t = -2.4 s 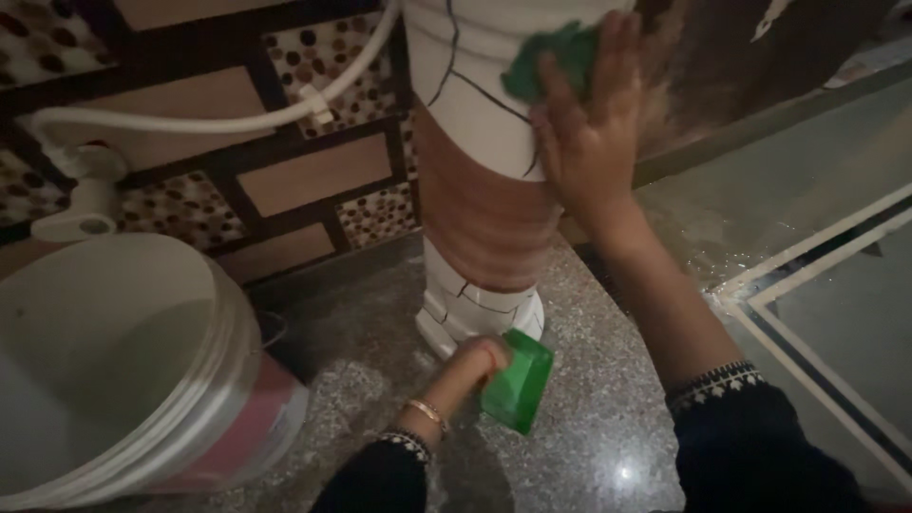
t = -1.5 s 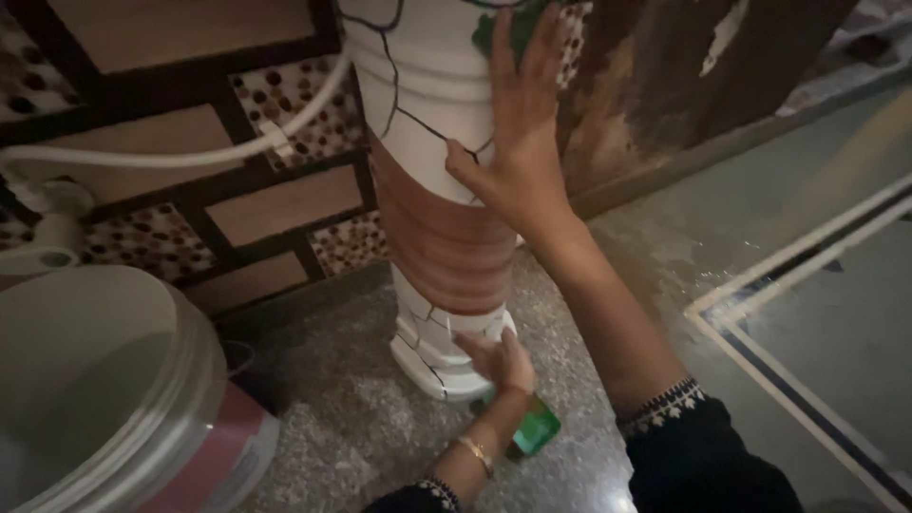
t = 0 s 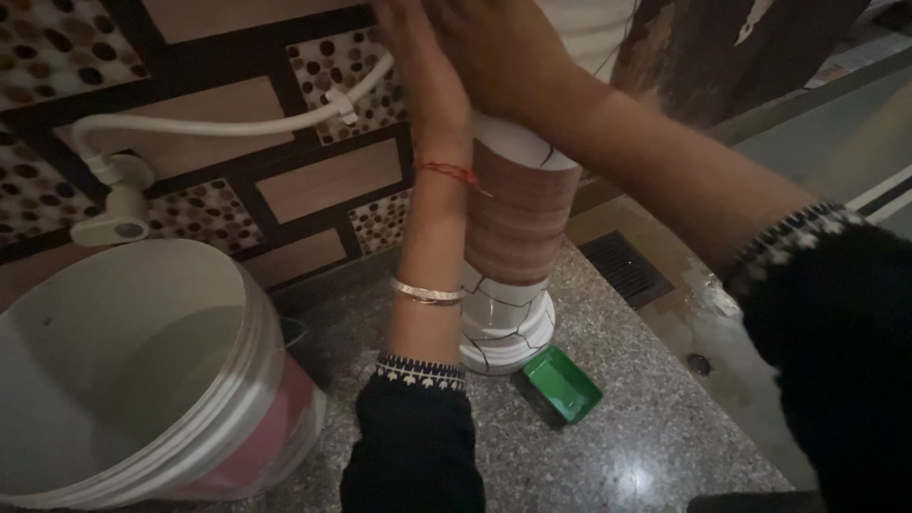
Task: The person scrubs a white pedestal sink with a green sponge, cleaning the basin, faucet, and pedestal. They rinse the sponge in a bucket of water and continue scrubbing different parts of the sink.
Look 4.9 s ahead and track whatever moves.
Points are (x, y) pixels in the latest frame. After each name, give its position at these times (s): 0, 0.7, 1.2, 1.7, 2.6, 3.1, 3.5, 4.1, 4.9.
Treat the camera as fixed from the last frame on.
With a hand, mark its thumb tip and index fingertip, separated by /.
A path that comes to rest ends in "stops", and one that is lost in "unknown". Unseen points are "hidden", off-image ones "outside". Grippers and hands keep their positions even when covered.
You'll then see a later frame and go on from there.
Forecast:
green scrub sponge: hidden hidden (590, 41) hidden hidden hidden outside (451, 30) (617, 39)
left hand: (403, 10)/outside (575, 49)/outside (562, 37)/outside (517, 28)/outside (573, 78)/outside (501, 44)/outside (459, 53)/(423, 32) (399, 39)/(391, 18) (533, 140)/(509, 82)
right hand: (451, 44)/(444, 5) (538, 85)/outside (548, 94)/(595, 27) outside (617, 20)/outside outside (480, 13)/outside (452, 113)/(427, 48) (566, 103)/(626, 48)

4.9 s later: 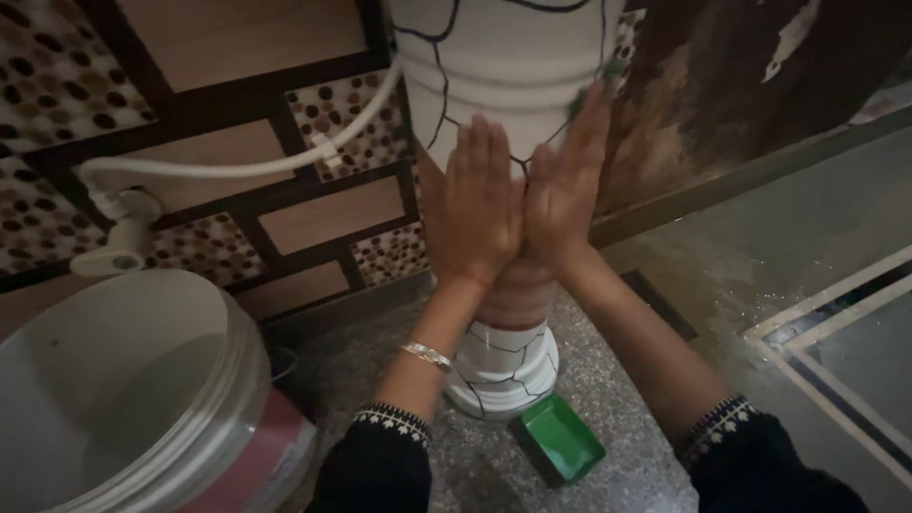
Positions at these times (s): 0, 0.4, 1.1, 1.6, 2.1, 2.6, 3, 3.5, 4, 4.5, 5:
green scrub sponge: (596, 88) (601, 85) (570, 115) (549, 135) (526, 119) (470, 81) (428, 139) (467, 101) (492, 77) (441, 138) (476, 130)
left hand: (519, 182)/(492, 126) (533, 174)/(513, 114) (508, 127)/(410, 87) (512, 180)/(495, 124) (649, 245)/(587, 109) (547, 111)/(450, 42) (476, 127)/(402, 118) (522, 112)/(441, 71) (560, 107)/(517, 31) (478, 135)/(408, 91) (564, 215)/(478, 108)
right hand: (545, 149)/(607, 97) (549, 149)/(614, 84) (568, 160)/(537, 162) (532, 183)/(545, 127) (597, 121)/(637, 53) (534, 141)/(629, 59) (494, 159)/(623, 66) (561, 122)/(622, 68) (580, 132)/(623, 66) (573, 138)/(619, 74) (579, 148)/(618, 77)

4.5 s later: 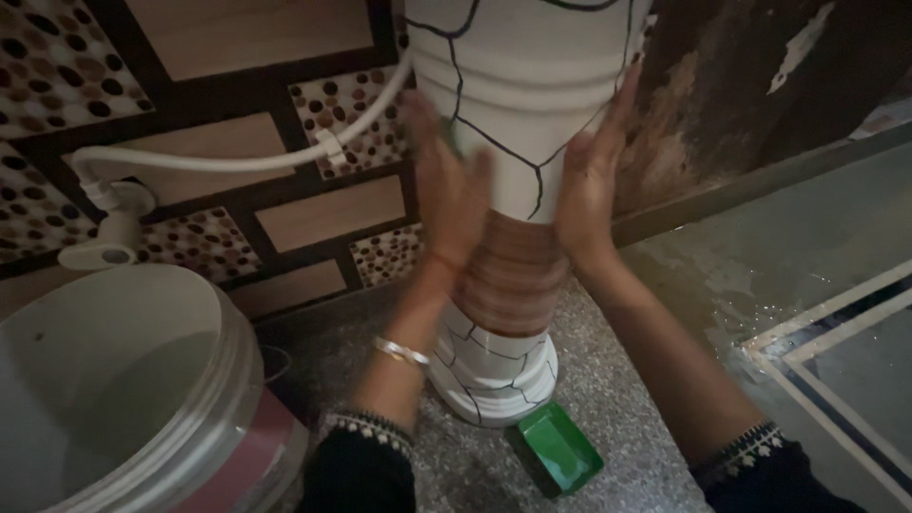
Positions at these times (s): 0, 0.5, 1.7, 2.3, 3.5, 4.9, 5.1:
green scrub sponge: (449, 138) (487, 131) (460, 173) (526, 139) hidden hidden hidden
left hand: (488, 136)/(417, 89) (574, 222)/(490, 109) (529, 206)/(444, 128) (461, 181)/(484, 110) (556, 149)/(447, 82) (561, 148)/(459, 89) (573, 160)/(464, 94)
right hand: (586, 143)/(635, 79) (593, 154)/(633, 82) (578, 146)/(628, 84) (483, 222)/(477, 175) unknown

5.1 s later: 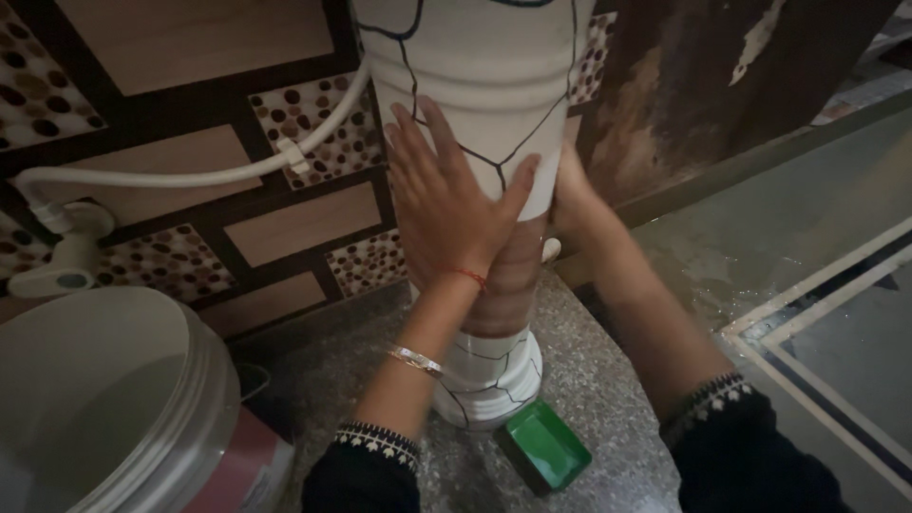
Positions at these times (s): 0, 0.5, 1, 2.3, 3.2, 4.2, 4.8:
green scrub sponge: hidden (571, 88) (540, 62) hidden (478, 181) (439, 229) (543, 126)
left hand: (535, 162)/(421, 102) (492, 172)/(438, 120) (481, 138)/(412, 80) (534, 135)/(421, 52) (440, 222)/(400, 190) (374, 152)/(385, 137) (482, 179)/(423, 133)
right hand: (559, 126)/(519, 135) (528, 121)/(576, 82) (493, 118)/(528, 54) (565, 105)/(523, 116) (451, 232)/(432, 181) (441, 287)/(433, 255) (498, 172)/(529, 117)

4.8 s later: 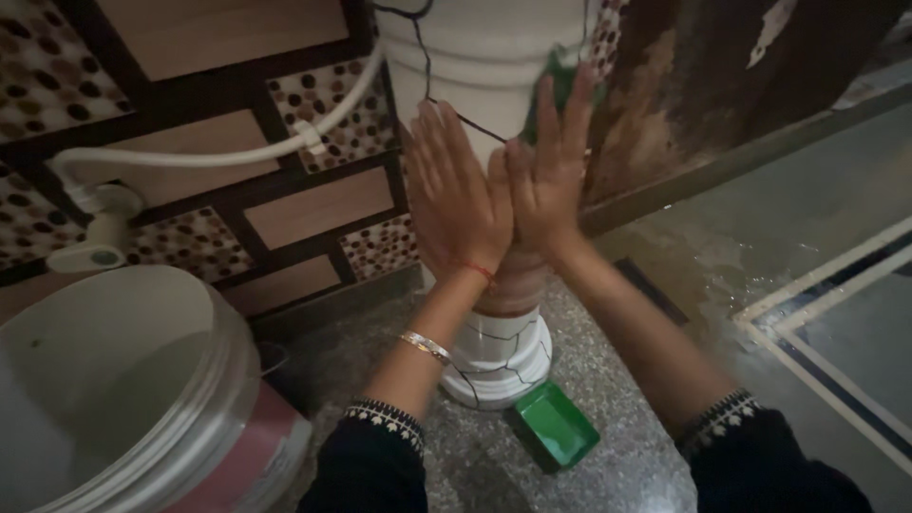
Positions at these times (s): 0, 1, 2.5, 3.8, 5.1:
green scrub sponge: (559, 97) (600, 20) (548, 127) (544, 66) outside
left hand: (498, 151)/(440, 106) (542, 75)/(405, 2) (429, 137)/(420, 120) (575, 94)/(498, 17) (538, 7)/outside
right hand: (513, 144)/(546, 88) (559, 75)/(613, 18) (489, 175)/(509, 120) (578, 138)/(595, 80) (495, 142)/(567, 61)

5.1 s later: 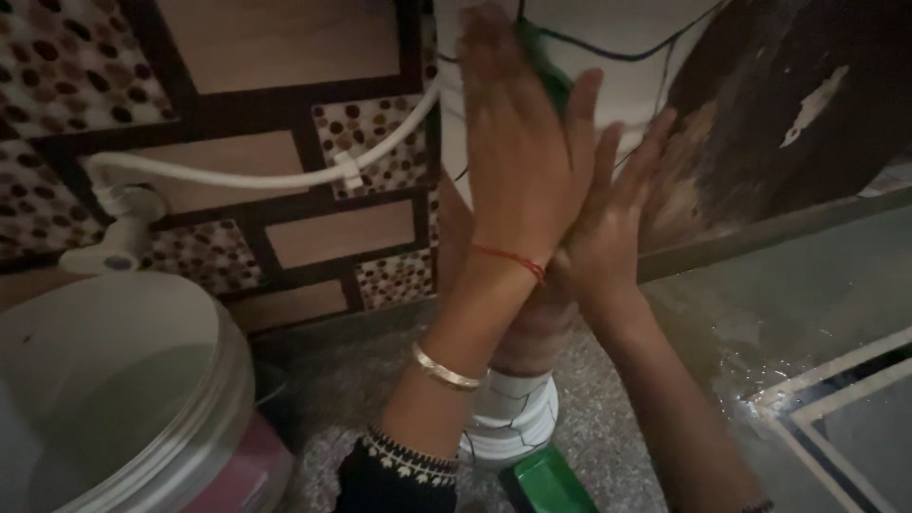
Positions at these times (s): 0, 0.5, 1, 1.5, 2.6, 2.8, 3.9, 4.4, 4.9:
green scrub sponge: (539, 64) outside outside outside (575, 69) (559, 82) outside outside hidden
left hand: (599, 83)/(492, 23) (574, 10)/(517, 17) (690, 6)/outside (679, 44)/outside (568, 191)/(554, 39) (454, 160)/(474, 34) (530, 160)/(465, 107) (525, 175)/(460, 127) (509, 130)/(448, 83)
right hand: (531, 199)/(620, 136) (492, 152)/(641, 44) (494, 139)/(636, 59) (496, 153)/(631, 90) (542, 170)/(567, 96) (525, 130)/(565, 46) (476, 91)/(477, 19) (509, 54)/(463, 4) outside

